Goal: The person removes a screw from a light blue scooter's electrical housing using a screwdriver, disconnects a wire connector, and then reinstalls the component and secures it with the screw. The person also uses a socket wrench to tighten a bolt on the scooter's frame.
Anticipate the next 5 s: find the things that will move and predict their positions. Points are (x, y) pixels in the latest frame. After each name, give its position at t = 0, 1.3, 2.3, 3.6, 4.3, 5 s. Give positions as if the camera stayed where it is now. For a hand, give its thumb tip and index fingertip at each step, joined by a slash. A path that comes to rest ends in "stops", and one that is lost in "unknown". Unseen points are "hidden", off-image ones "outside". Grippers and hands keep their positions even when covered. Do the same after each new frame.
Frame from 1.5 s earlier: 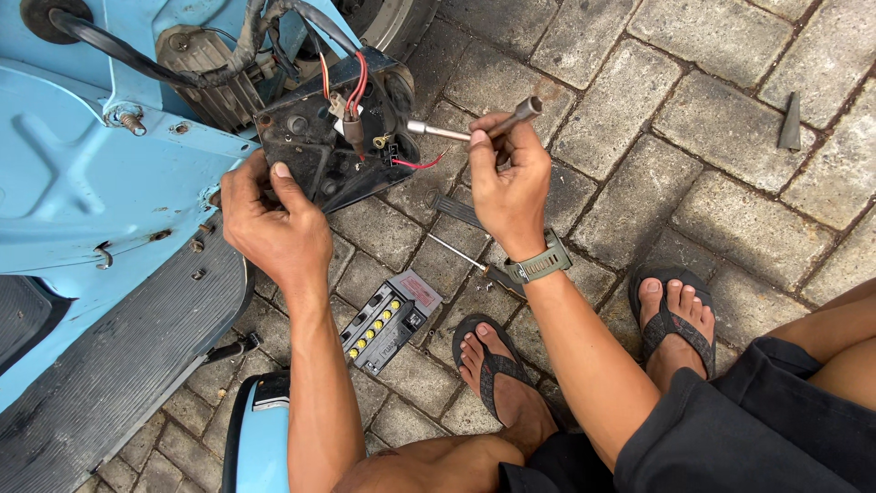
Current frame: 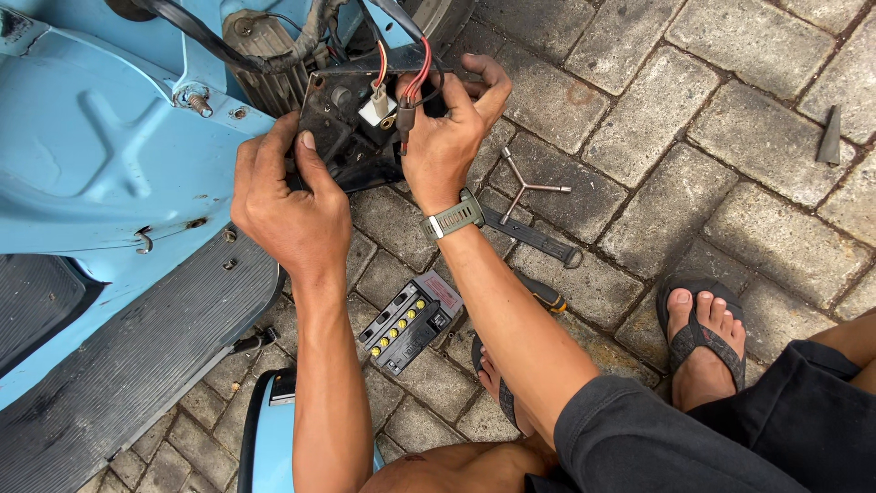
left hand: (300, 138)/(296, 118) (300, 149)/(297, 128) (299, 151)/(296, 133) stops

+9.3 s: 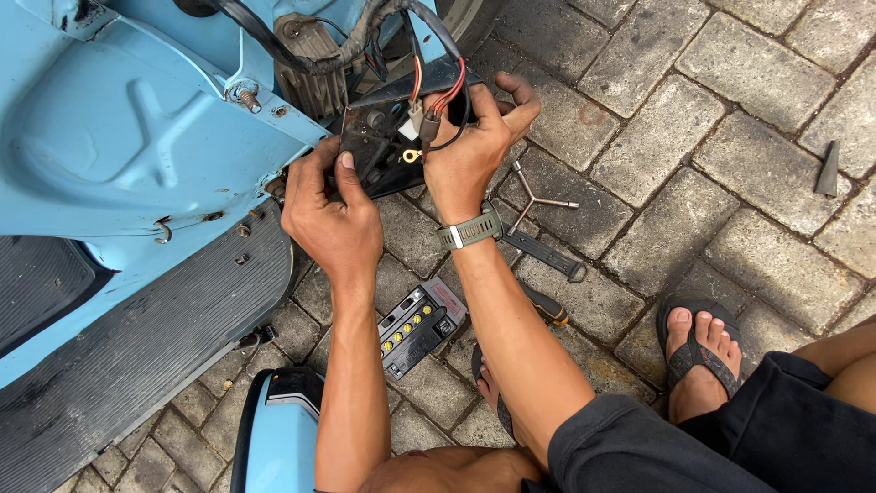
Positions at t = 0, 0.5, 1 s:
left hand: (340, 157)/(341, 144) (342, 159)/(341, 145) (360, 159)/(360, 146)
right hand: (436, 95)/(450, 100) (442, 87)/(457, 89) (453, 87)/(458, 88)

